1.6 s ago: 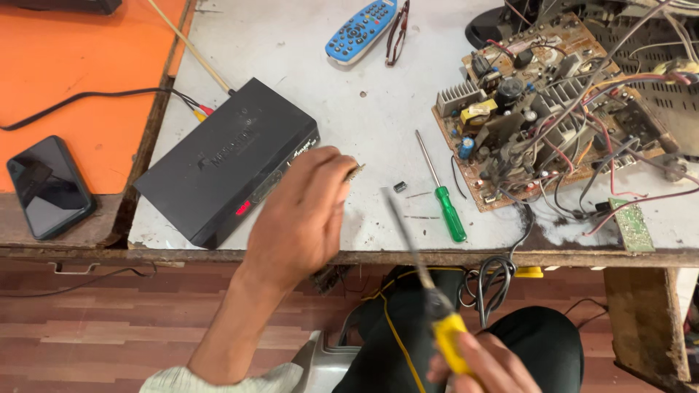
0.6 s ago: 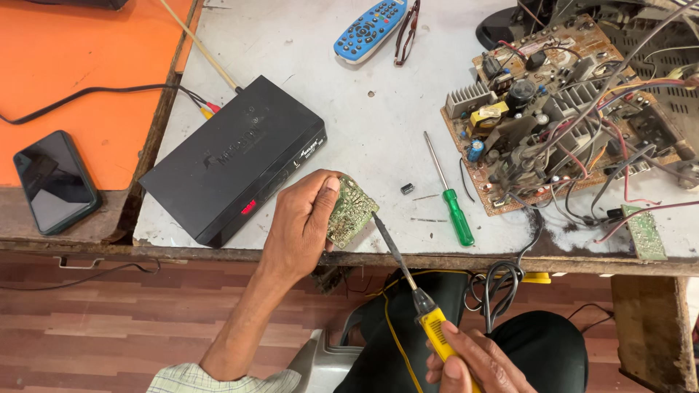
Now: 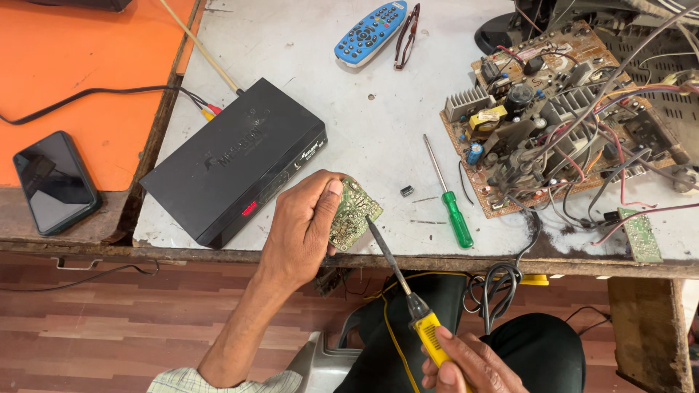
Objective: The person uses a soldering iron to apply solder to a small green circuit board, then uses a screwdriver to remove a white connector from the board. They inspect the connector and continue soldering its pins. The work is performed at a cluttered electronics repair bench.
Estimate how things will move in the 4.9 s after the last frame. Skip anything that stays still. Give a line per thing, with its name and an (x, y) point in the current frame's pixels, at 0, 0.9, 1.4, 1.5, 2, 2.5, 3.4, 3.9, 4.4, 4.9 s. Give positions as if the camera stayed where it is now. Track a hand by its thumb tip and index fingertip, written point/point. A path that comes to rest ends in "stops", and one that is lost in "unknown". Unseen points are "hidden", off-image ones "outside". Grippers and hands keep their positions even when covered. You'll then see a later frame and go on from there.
yellow soldering iron: (424, 319) (429, 318) (438, 329) (429, 353) (225, 303) (224, 292) (223, 275) stops
small green circuit board: (352, 214) (353, 217) (341, 207) (284, 185) (79, 224) (226, 230) (357, 240) stops
green-handled screwdriver: (448, 195) (448, 195) (448, 195) (448, 195) (448, 195) (448, 195) (462, 197) (430, 328) (406, 328) (401, 332)
left hand: (339, 182)/(354, 190) (337, 185)/(359, 189) (321, 170)/(339, 179) (249, 167)/(280, 165) (6, 241)/(46, 207) (231, 256)/(234, 215) (350, 260)/(366, 236) (346, 261)/(362, 238) (353, 265)/(362, 239) (353, 265)/(360, 240)
right hand: (446, 356)/(443, 326) (453, 357)/(453, 327) (458, 383)/(454, 349) (447, 392)/(443, 361) (223, 323)/(222, 310) (256, 312)/(242, 288) (464, 218)/(476, 188) (437, 331)/(433, 310) (407, 334)/(410, 311) (395, 330)/(397, 303)

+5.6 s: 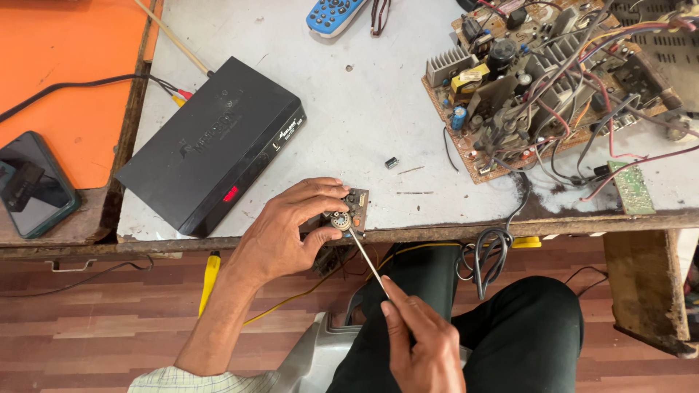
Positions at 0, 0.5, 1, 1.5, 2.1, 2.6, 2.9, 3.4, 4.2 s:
small green circuit board: (347, 212) (348, 213) (347, 214) (347, 215) (348, 217) (343, 205) (350, 204) (350, 204) (382, 191)
green-handled screwdriver: (390, 298) (388, 297) (397, 295) (390, 296) (382, 291) (410, 265) (433, 206) (431, 174) (424, 179)
white round connector: (341, 221) (341, 221) (340, 221) (340, 220) (340, 221) (330, 209) (310, 181) (304, 183) (325, 217)
left hand: (342, 237)/(345, 210) (342, 237)/(344, 210) (342, 238)/(344, 209) (343, 236)/(345, 208) (341, 236)/(345, 208) (342, 223)/(327, 198) (326, 195)/(306, 167) (274, 180)/(316, 173) (285, 235)/(332, 190)
right hand: (383, 297)/(385, 271) (381, 314)/(381, 276) (388, 306)/(388, 272) (387, 308)/(382, 275) (373, 308)/(378, 267) (402, 273)/(405, 238) (433, 241)/(439, 207) (410, 196)/(416, 165) (365, 235)/(378, 202)

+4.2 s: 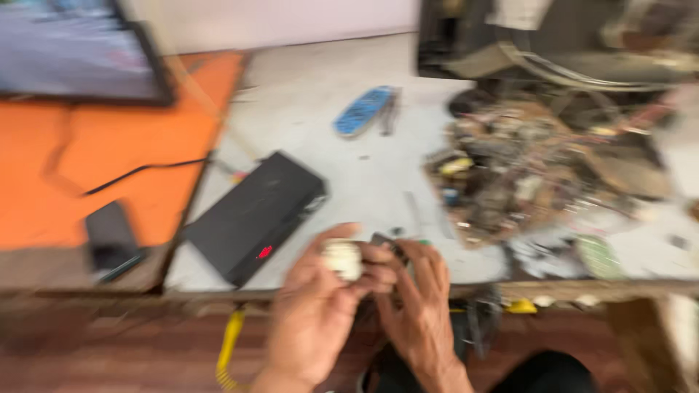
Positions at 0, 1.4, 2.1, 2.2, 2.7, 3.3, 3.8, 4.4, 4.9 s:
small green circuit board: (384, 245) outside stops
white round connector: (342, 260) (533, 314) (520, 335) (520, 337) (542, 339) (562, 353) (568, 365) (562, 352) outside
left hand: (314, 269)/(348, 242) (511, 300)/(530, 300) (509, 324)/(515, 307) (504, 329)/(513, 312) (492, 313)/(501, 295) (549, 351)/(556, 331) (546, 352)/(566, 346) (528, 336)/(517, 291) (558, 341)/(545, 287)
right hand: (373, 285)/(383, 257) (525, 343)/(564, 307) (518, 340)/(537, 327) (519, 344)/(537, 331) (541, 352)/(567, 349) (551, 366)/(574, 361) (549, 373)/(573, 383) (560, 375)/(585, 364) outside

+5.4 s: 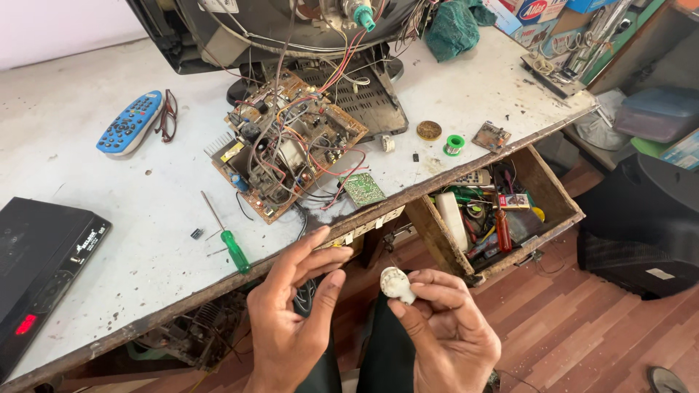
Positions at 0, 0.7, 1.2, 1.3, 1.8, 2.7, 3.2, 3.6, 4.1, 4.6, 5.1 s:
white round connector: (396, 284) (379, 304) (415, 295) (423, 299) (433, 293) (318, 258) (281, 234) (285, 231) (445, 144) (426, 126) (426, 123)
green circuit board with wires: (363, 189) (363, 189) (366, 174) (370, 176) (386, 186) (266, 240) (268, 245) (276, 246) (346, 258) (353, 232) (353, 232)
left hand: (339, 273)/(322, 227) (366, 274)/(365, 240) (393, 217)/(373, 173) (388, 207)/(373, 177) (392, 212)/(378, 154) (244, 272)/(246, 201) (247, 279)/(245, 206) (265, 280)/(253, 208) (338, 280)/(348, 229) (311, 284)/(327, 258) (284, 295)/(296, 279)
right hand: (399, 304)/(415, 288) (385, 313)/(399, 304) (419, 310)/(434, 296) (428, 313)/(441, 303) (437, 306)/(449, 296) (326, 275)/(334, 251) (291, 257)/(304, 231) (297, 254)/(305, 229) (448, 158)/(455, 147) (430, 129)/(431, 118) (428, 123)/(429, 119)

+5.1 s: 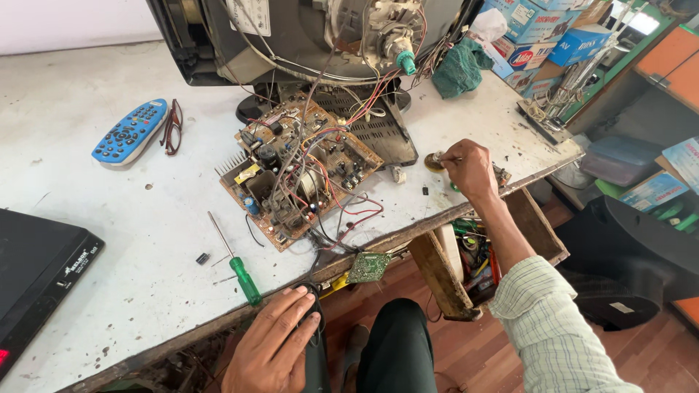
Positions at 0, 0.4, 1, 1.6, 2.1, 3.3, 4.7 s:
yellow soldering iron: hidden hidden hidden hidden outside (287, 334) (234, 381)
white round connector: (438, 159) (437, 159) (448, 146) (283, 292) outside (93, 346) (124, 333)
left hand: (301, 333)/(315, 317) (289, 330)/(301, 318) (283, 332)/(291, 319) (301, 325)/(261, 271) outside (125, 351)/(92, 324) (141, 346)/(115, 317)
right hand: (440, 160)/(442, 156) (436, 161)/(441, 156) (448, 150)/(451, 144) (316, 298)/(304, 294) outside (327, 340)/(308, 333) (255, 392)/(254, 383)

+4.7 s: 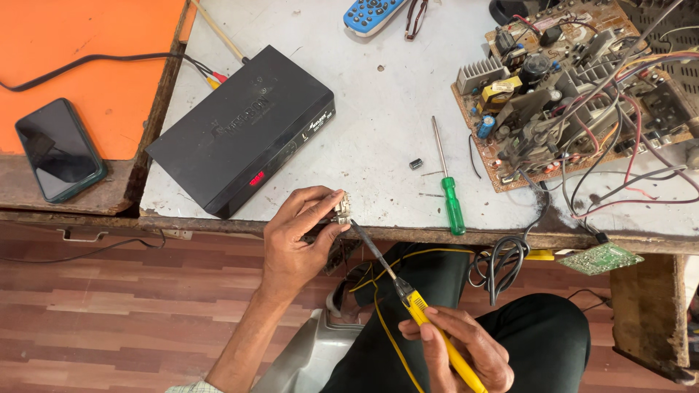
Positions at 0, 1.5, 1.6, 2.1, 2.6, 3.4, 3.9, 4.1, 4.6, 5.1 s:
left hand: (346, 225)/(344, 192) (348, 227)/(345, 194) (347, 227)/(346, 194) (347, 226)/(346, 196) (348, 226)/(349, 197) (348, 226)/(348, 200) (346, 226)/(346, 199) (350, 231)/(342, 197) (347, 224)/(340, 207) (346, 223)/(341, 209)

